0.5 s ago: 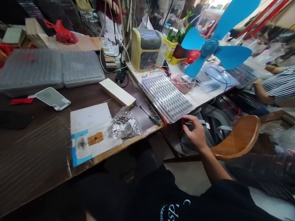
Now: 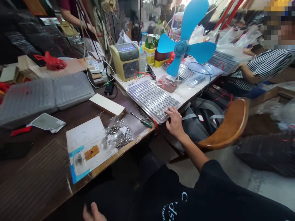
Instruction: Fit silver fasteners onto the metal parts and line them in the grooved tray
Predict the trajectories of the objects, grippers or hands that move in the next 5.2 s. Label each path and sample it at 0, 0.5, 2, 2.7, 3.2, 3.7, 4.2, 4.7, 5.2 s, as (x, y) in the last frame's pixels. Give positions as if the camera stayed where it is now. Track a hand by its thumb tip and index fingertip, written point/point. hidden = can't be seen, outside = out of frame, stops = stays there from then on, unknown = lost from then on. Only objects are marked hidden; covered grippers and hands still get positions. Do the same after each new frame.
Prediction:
right hand: (167, 120)/(164, 112) (170, 119)/(162, 109) (169, 116)/(165, 112) (166, 119)/(161, 110) (168, 117)/(164, 111) (170, 115)/(167, 110) (171, 114)/(167, 108) (174, 104)/(165, 99) (174, 101)/(165, 100)

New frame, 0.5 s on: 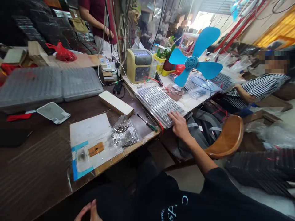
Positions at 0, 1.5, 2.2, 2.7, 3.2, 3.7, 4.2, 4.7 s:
right hand: (176, 125)/(170, 114) (176, 122)/(172, 117) (173, 124)/(169, 115) (175, 122)/(171, 116) (177, 121)/(174, 116) (178, 120)/(175, 114) (181, 111)/(173, 105) (184, 108)/(175, 106)

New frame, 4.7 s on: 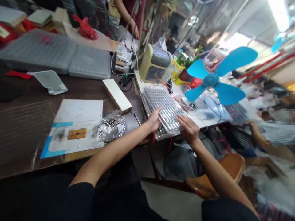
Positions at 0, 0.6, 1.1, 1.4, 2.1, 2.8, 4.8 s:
clear grooved tray filled with silver metal parts: (166, 109) (170, 104) (154, 108) (143, 110) (122, 112) (112, 110) (110, 113)
left hand: (161, 106)/(167, 107) (167, 111)/(165, 107) (134, 126)/(136, 114) (116, 127)/(121, 116) (100, 121)/(106, 115) (101, 119)/(106, 115) (103, 121)/(107, 117)
right hand: (184, 124)/(175, 118) (182, 130)/(179, 126) (165, 138)/(160, 134) (153, 137)/(147, 134) (133, 130)/(125, 128) (129, 130)/(124, 127) (165, 78)/(166, 78)

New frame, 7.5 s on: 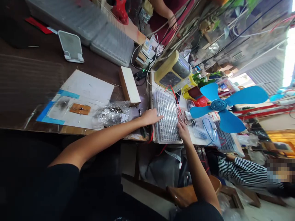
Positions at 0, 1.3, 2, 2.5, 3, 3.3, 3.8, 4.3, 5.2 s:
clear grooved tray filled with silver metal parts: (166, 117) (169, 117) (168, 118) (171, 116) (169, 118) (176, 113) (106, 118) (59, 145) (110, 93)
left hand: (163, 117)/(157, 116) (164, 117)/(159, 112) (164, 118)/(161, 113) (165, 118)/(161, 113) (165, 120)/(161, 114) (169, 116)/(164, 107) (80, 131)/(84, 117) (27, 169)/(27, 148) (114, 114)/(108, 116)

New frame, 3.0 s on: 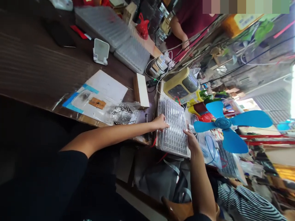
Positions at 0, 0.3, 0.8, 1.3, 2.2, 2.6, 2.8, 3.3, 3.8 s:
clear grooved tray filled with silver metal parts: (174, 126) (182, 123) (120, 113) (72, 130) (126, 92) (129, 85) (129, 82) (126, 78) (126, 81)
left hand: (170, 128)/(167, 121) (176, 124)/(172, 114) (103, 120)/(104, 109) (52, 144)/(52, 127) (128, 112)/(123, 113) (138, 98)/(135, 95) (140, 97)/(140, 94) (108, 95)/(113, 88) (101, 94)/(102, 83)
right hand: (182, 128)/(184, 131) (191, 128)/(193, 132) (137, 110)/(143, 109) (96, 121)/(104, 113) (134, 82)/(131, 73) (134, 76)/(130, 71) (131, 74)/(128, 69) (143, 75)/(145, 71) (148, 85)/(153, 82)

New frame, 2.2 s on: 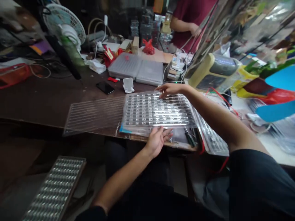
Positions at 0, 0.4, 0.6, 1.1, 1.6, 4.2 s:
clear grooved tray filled with silver metal parts: (158, 110) (156, 101) (155, 99) (153, 98) (153, 100) (171, 101)
left hand: (165, 125)/(161, 127) (168, 110)/(164, 109) (169, 108)/(169, 106) (145, 117)/(146, 110) (139, 116)/(136, 108) (235, 166)/(251, 158)
right hand: (160, 98)/(154, 92) (157, 92)/(152, 89) (154, 91)/(150, 88) (164, 88)/(164, 83) (173, 94)/(176, 89) (227, 181)/(220, 184)

